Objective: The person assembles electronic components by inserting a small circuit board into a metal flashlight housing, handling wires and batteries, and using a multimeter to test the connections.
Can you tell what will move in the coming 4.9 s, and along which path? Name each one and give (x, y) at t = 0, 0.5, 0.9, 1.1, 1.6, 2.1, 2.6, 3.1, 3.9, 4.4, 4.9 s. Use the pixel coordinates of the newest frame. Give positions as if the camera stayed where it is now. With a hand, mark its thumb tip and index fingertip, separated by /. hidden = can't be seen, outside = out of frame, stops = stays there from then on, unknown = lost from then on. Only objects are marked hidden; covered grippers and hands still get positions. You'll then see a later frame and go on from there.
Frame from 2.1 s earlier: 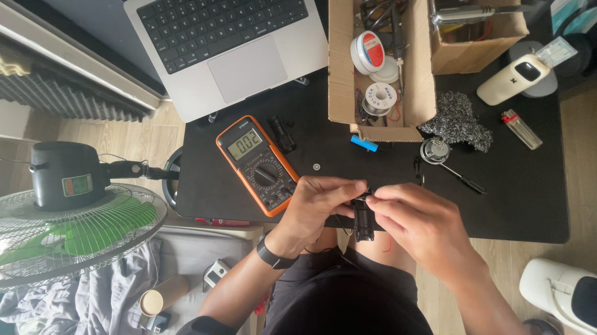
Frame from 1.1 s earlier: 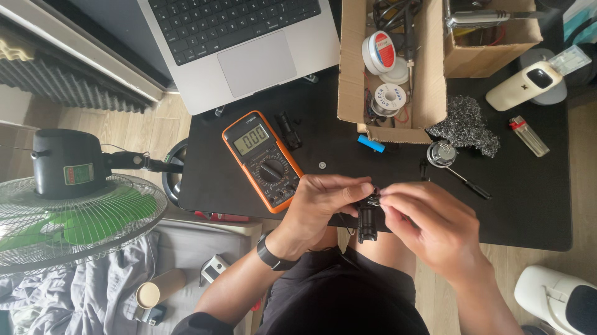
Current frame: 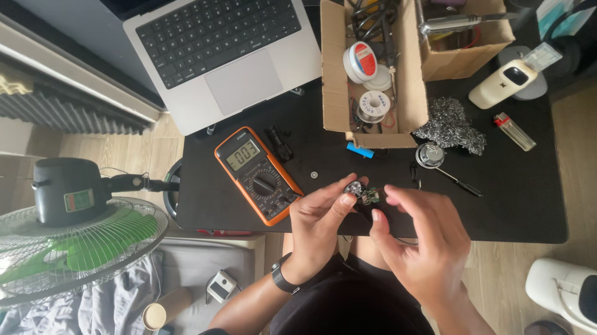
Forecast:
black flashlight body with LED head and wired circuit board: (362, 197) (364, 197) (365, 200) (364, 200) (364, 204) (365, 216) (369, 210) (373, 226) stops
left hand: (351, 198)/(354, 177) (355, 204)/(353, 180) (353, 205)/(351, 182) (354, 206)/(353, 183) (356, 211)/(354, 187) (347, 220)/(356, 197) (350, 208)/(355, 189) (358, 204)/(364, 195) (357, 200)/(364, 196) (355, 200)/(363, 195) (353, 195)/(361, 192)
right hand: (376, 210)/(388, 191) (379, 211)/(388, 194) (372, 217)/(384, 195) (370, 217)/(384, 194) (370, 219)/(383, 198) (363, 228)/(386, 191) (363, 224)/(381, 187) (381, 225)/(380, 212) (382, 224)/(378, 206) (380, 226)/(376, 209) (378, 220)/(373, 203)

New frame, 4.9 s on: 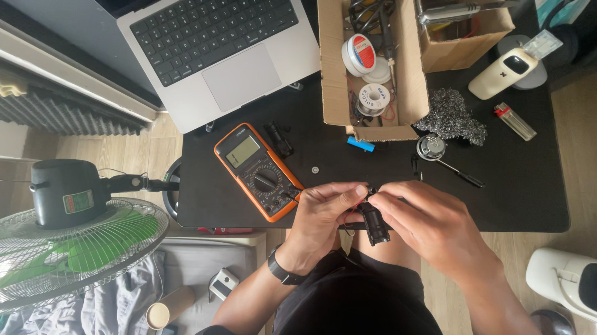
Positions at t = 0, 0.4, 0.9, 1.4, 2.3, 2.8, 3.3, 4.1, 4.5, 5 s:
black flashlight body with LED head and wired circuit board: (373, 218) (373, 216) (371, 215) (374, 218) (366, 194) (368, 198) (375, 215) (375, 223) stops
left hand: (357, 190)/(364, 187) (357, 189)/(364, 186) (356, 189)/(362, 184) (360, 199)/(364, 186) (359, 201)/(355, 179) (367, 203)/(360, 182) (365, 196)/(368, 185) stops
right hand: (383, 214)/(377, 197) (380, 208)/(378, 195) (381, 211)/(378, 200) (389, 215)/(379, 201) (372, 211)/(384, 187) (380, 211)/(378, 196) (383, 214)/(386, 201) (384, 215)/(387, 206) (387, 214)/(387, 203) (382, 210)/(384, 201)

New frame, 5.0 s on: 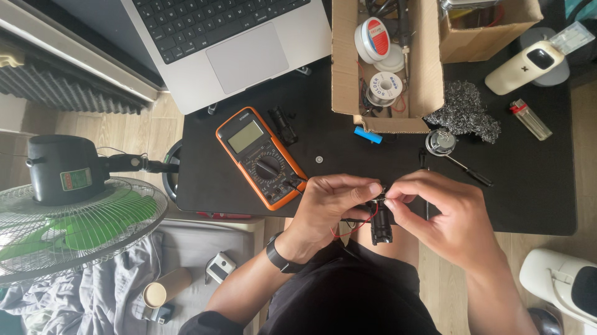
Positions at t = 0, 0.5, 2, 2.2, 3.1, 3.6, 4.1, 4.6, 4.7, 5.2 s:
black flashlight body with LED head and wired circuit board: (380, 218) (380, 219) (369, 182) (370, 186) (360, 188) (338, 201) (258, 187) (261, 186) (260, 186) (285, 191)
left hand: (369, 187)/(377, 184) (371, 190)/(378, 185) (358, 182)/(356, 167) (362, 190)/(358, 172) (353, 194)/(349, 178) (321, 198)/(320, 185) (228, 186)/(234, 172) (234, 185)/(238, 171) (234, 185)/(238, 172) (260, 186)/(270, 173)
right hand: (389, 204)/(392, 194) (392, 209)/(392, 196) (386, 202)/(391, 199) (387, 202)/(395, 204) (375, 199)/(383, 192) (351, 230)/(349, 205) (389, 158)/(395, 142) (303, 154)/(300, 138) (300, 146)/(295, 129) (329, 163)/(325, 150)

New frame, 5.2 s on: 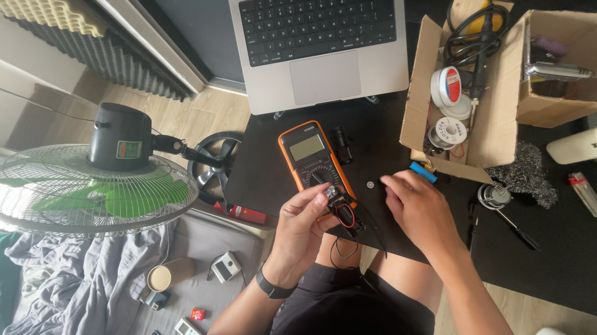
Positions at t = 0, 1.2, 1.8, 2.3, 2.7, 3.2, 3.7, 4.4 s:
black flashlight body with LED head and wired circuit board: (341, 207) (372, 195) (375, 193) (377, 195) (378, 195) (376, 192) (382, 196) (382, 199)
small round grey button cap: (370, 184) (415, 191) (379, 202) (381, 203) (383, 202) (383, 197) (392, 203) hidden
left hand: (319, 196)/(330, 186) (354, 189)/(353, 186) (363, 193)/(357, 191) (365, 193)/(358, 194) (367, 194)/(359, 194) (367, 192)/(361, 193) (376, 200)/(365, 198) (373, 197)/(366, 197)
right hand: (385, 190)/(384, 177) (422, 194)/(414, 184) (384, 206)/(387, 197) (388, 208)/(391, 199) (387, 207)/(395, 199) (386, 204)/(387, 195) (390, 209)/(402, 200) (392, 212)/(395, 201)

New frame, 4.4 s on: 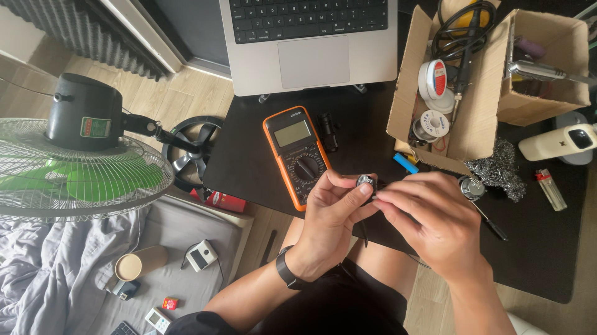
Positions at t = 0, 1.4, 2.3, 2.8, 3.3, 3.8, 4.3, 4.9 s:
black flashlight body with LED head and wired circuit board: (369, 187) (330, 210) (338, 215) (344, 220) (345, 226) (346, 230) (350, 219) (345, 215)
small black plastic switch piece: (337, 127) hidden (369, 195) (364, 209) (363, 216) (358, 216) hidden hidden
left hand: (360, 186)/(353, 185) (308, 203)/(309, 200) (320, 200)/(331, 190) (328, 203)/(342, 190) (329, 205)/(344, 194) (335, 209)/(347, 199) (336, 204)/(345, 195) (331, 209)/(337, 191)
right hand: (379, 200)/(383, 189) (346, 127)/(348, 129) (367, 206)/(368, 189) (371, 216)/(369, 206) (371, 219)/(367, 213) (365, 218)/(361, 212) (365, 214)/(365, 203) (359, 228)/(356, 205)

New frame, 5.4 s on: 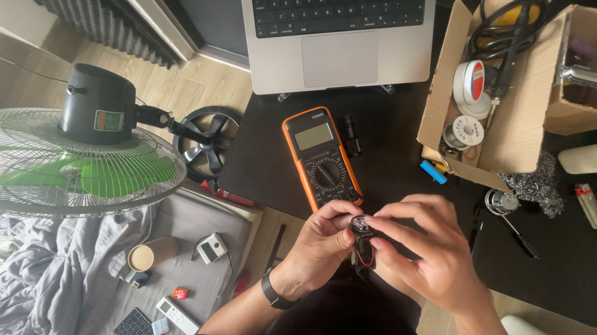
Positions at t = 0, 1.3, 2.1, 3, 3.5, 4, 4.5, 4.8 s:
left hand: (349, 232)/(357, 210) (349, 231)/(361, 213) (354, 230)/(362, 210) (355, 231)/(362, 211) (357, 236)/(363, 214) (359, 240)/(368, 219) (364, 246)/(369, 219) (366, 254)/(371, 225)
right hand: (375, 242)/(372, 218) (375, 239)/(372, 216) (376, 237)/(372, 217) (378, 225)/(375, 215) (377, 236)/(371, 219) (378, 242)/(377, 225) (380, 247)/(379, 230) (387, 257)/(382, 239)

